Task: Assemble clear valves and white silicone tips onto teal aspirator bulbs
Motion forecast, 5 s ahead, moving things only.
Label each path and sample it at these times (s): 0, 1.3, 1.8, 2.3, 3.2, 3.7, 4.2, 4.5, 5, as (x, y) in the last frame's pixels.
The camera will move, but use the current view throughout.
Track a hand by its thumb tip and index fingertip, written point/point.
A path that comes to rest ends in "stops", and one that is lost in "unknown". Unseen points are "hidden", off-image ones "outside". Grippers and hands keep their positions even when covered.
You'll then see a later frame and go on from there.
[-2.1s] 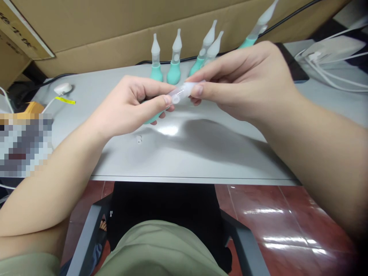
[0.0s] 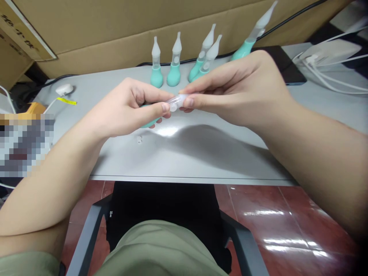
teal nasal aspirator with white tip: (171, 105) (188, 78) (181, 75) (176, 76) stops
white silicone tip: hidden hidden (138, 118) (138, 118) (138, 118) (140, 119) (145, 112) (149, 107) (156, 98)
left hand: (180, 112)/(174, 115) (173, 79)/(176, 61) (144, 42)/(141, 53) (150, 78)/(144, 71) (132, 94)/(132, 98) (123, 113)/(124, 119) (131, 136)/(141, 140) (133, 136)/(139, 142) (137, 135)/(145, 141)
right hand: (172, 102)/(179, 97) (188, 71)/(192, 68) (190, 66)/(189, 65) (184, 64)/(188, 62) (148, 124)/(139, 128) (147, 118)/(134, 120) (148, 121)/(146, 120) (154, 108)/(150, 105) (158, 100)/(157, 92)

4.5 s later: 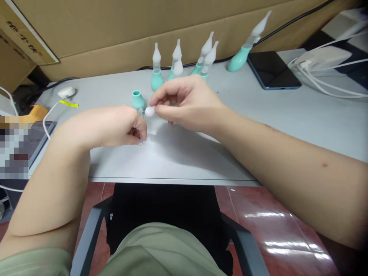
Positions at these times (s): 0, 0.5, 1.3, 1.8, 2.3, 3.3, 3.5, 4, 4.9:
white silicone tip: (149, 111) (157, 103) (171, 81) (167, 91) (166, 89) (165, 86) (165, 85) (164, 90) (168, 99)
small clear valve: (142, 140) hidden hidden (162, 91) (164, 89) (170, 82) (170, 84) (168, 89) hidden
left hand: (134, 138)/(140, 145) (138, 138)/(145, 143) (155, 105)/(165, 102) (166, 81)/(166, 88) (166, 82)/(162, 95) (173, 90)/(170, 82) (174, 90)/(169, 85) (172, 98)/(170, 88) (182, 106)/(170, 96)
right hand: (154, 113)/(151, 110) (159, 105)/(158, 98) (159, 71)/(175, 68) (159, 94)/(163, 87) (158, 91)/(156, 101) (162, 82)/(172, 74) (163, 86)/(165, 89) (162, 89)/(169, 82) (161, 98)/(176, 94)

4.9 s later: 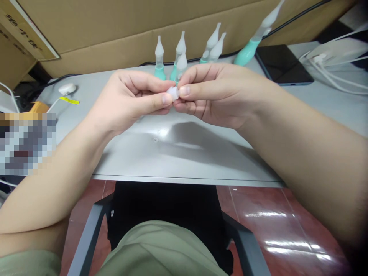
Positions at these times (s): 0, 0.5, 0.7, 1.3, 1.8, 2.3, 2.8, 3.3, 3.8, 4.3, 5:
clear plastic valve chamber: (142, 114) (142, 114) (142, 114) (142, 114) (142, 114) (142, 114) (142, 114) (142, 108) (147, 105) (161, 94) (164, 87)
white silicone tip: (173, 93) (173, 99) (173, 93) (173, 96) (167, 94) (169, 100) (145, 134) stops
small clear valve: (155, 140) (155, 140) (155, 140) (155, 140) (155, 140) (155, 140) (156, 139) (157, 139) (161, 121) (169, 86) (170, 85)
left hand: (189, 100)/(176, 89) (188, 110)/(176, 96) (193, 102)/(176, 91) (193, 103)/(172, 97) (191, 107)/(176, 73) (171, 99)/(152, 77) (145, 110)/(142, 101) (144, 118)/(142, 110) (152, 112)/(154, 110) (162, 95)/(171, 64) (164, 90)/(170, 72)
right hand: (166, 92)/(182, 87) (161, 100)/(180, 93) (162, 94)/(182, 90) (162, 100)/(179, 93) (154, 99)/(178, 89) (161, 108)/(164, 96) (147, 136)/(145, 135) (161, 137)/(159, 144) (162, 138)/(160, 145) (156, 86)/(174, 83) (158, 80)/(177, 80)

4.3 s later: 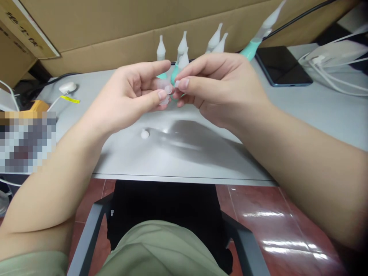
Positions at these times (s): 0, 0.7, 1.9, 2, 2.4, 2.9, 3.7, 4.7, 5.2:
clear plastic valve chamber: (165, 93) (168, 86) (170, 88) (170, 88) (171, 92) (171, 89) (171, 89) (169, 97) (168, 97)
small clear valve: (175, 84) (177, 83) (179, 85) (179, 86) (180, 91) (178, 89) hidden hidden hidden
left hand: (166, 94)/(175, 64) (168, 89)/(174, 71) (175, 90)/(177, 74) (175, 91)/(179, 74) (178, 95)/(181, 85) (179, 91)/(182, 74) unknown
right hand: (162, 85)/(179, 82) (164, 79)/(182, 79) (163, 72)/(182, 83) (164, 71)/(182, 85) (163, 82)/(184, 91) (160, 81)/(182, 88) (155, 95)/(187, 88) (159, 101)/(172, 90) (161, 102)/(168, 92)

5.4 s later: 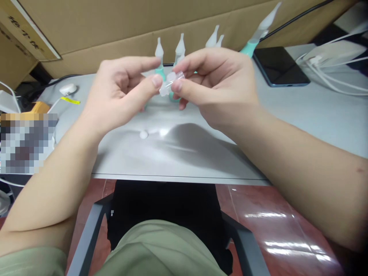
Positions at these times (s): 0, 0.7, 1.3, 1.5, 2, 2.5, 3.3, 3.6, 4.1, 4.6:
teal aspirator bulb: hidden (141, 95) (143, 95) (143, 90) (157, 96) (154, 92) (148, 89) (149, 90) stops
clear plastic valve chamber: (171, 83) (147, 121) (146, 123) (149, 121) (184, 69) (179, 71) (175, 79) (174, 80) (173, 82) (171, 86)
left hand: (175, 77)/(164, 77) (142, 98)/(141, 75) (144, 101)/(145, 93) (150, 90)/(151, 83) (172, 89)/(166, 93) (180, 98)/(173, 93) (172, 93)/(173, 84) (179, 93)/(171, 84) (170, 94)/(171, 81) (171, 98)/(167, 85)
right hand: (158, 83)/(175, 81) (150, 125)/(140, 118) (150, 126)/(133, 120) (150, 122)/(142, 120) (167, 73)/(183, 52) (164, 80)/(183, 54) (164, 92)/(180, 79) (163, 96)/(180, 79) (163, 99)/(176, 75) (164, 100)/(174, 80)

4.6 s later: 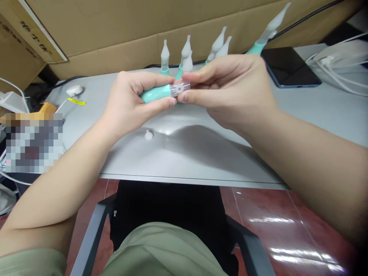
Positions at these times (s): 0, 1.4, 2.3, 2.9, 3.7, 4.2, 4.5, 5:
teal aspirator bulb: (156, 94) (151, 98) (152, 99) (150, 98) (150, 102) (152, 103) (149, 99) (152, 100)
clear plastic valve chamber: (180, 88) (166, 89) (170, 89) (164, 90) (164, 94) (167, 96) (166, 91) (169, 91)
white silicone tip: (148, 136) (179, 81) (181, 84) (164, 86) (170, 91) (176, 92) (178, 84) (180, 83)
left hand: (179, 100)/(176, 87) (169, 101)/(171, 102) (174, 98)/(173, 97) (158, 97)/(164, 100) (164, 101)/(171, 105) (169, 100)/(171, 108) (168, 98)/(174, 96) (169, 98)/(176, 101)
right hand: (172, 102)/(184, 82) (176, 87)/(183, 79) (181, 86)/(184, 80) (153, 88)/(162, 83) (154, 94)/(166, 87) (164, 103)/(175, 87) (166, 91)/(175, 80) (166, 89)/(178, 82)

